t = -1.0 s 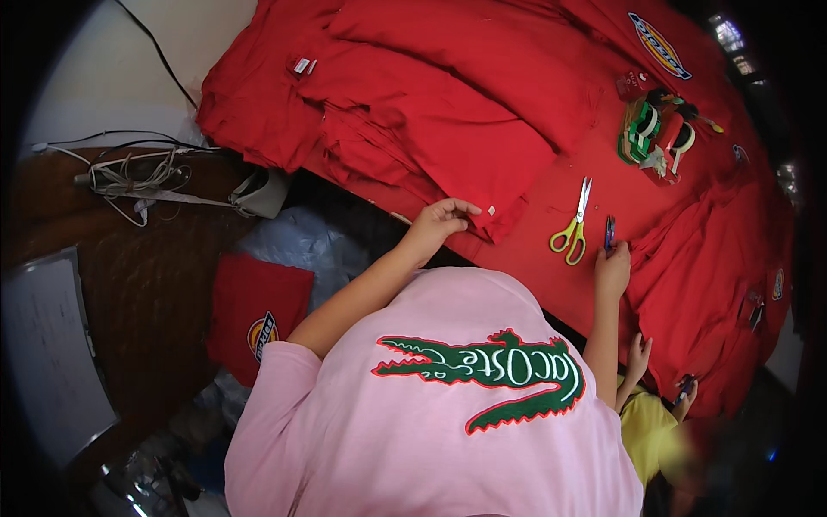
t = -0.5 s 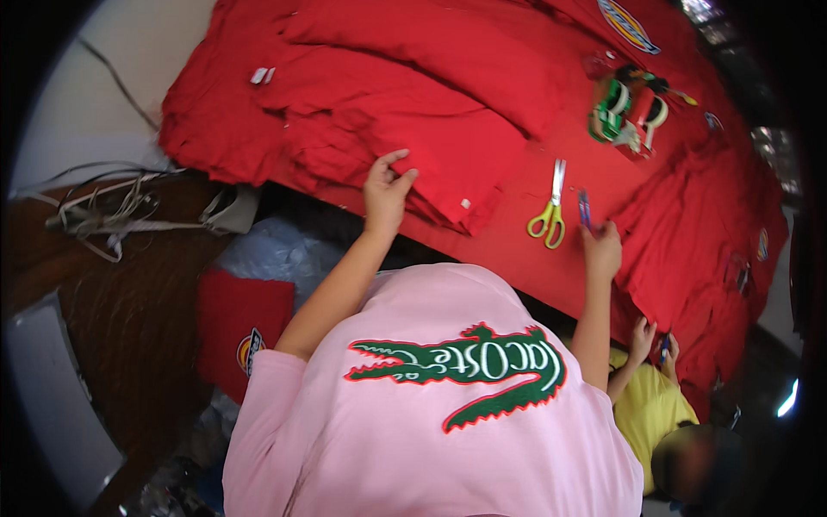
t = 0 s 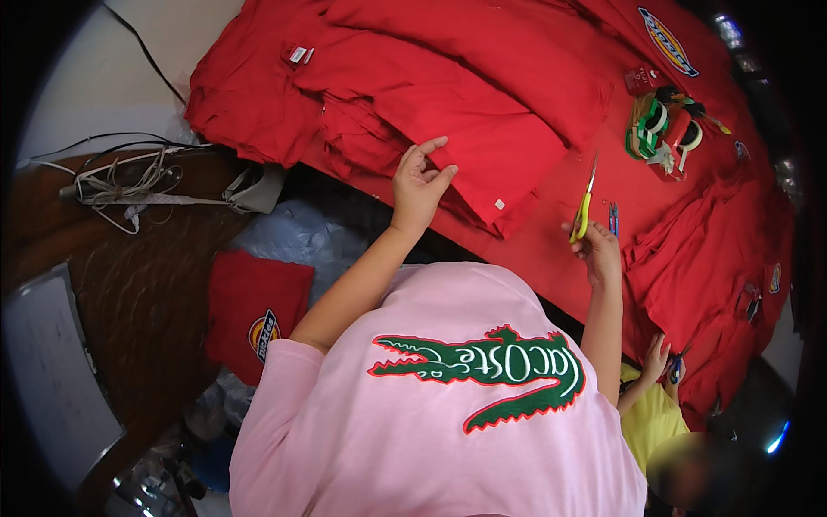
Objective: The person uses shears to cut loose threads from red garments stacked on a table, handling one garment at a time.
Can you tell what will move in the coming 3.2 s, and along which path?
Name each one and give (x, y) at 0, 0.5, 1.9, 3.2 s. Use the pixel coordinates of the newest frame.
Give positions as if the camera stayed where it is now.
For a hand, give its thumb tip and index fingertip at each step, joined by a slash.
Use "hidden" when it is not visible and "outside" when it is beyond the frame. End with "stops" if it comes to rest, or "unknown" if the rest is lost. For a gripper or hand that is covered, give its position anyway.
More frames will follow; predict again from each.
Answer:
yellow-handled scissors: (585, 203) (496, 193) (479, 177) (591, 168)
left hand: (456, 170)/(445, 139) (457, 176)/(442, 127) (449, 163)/(425, 116) (427, 144)/(417, 120)
right hand: (578, 224)/(572, 219) (506, 223)/(523, 212) (487, 204)/(502, 203) (577, 186)/(588, 195)

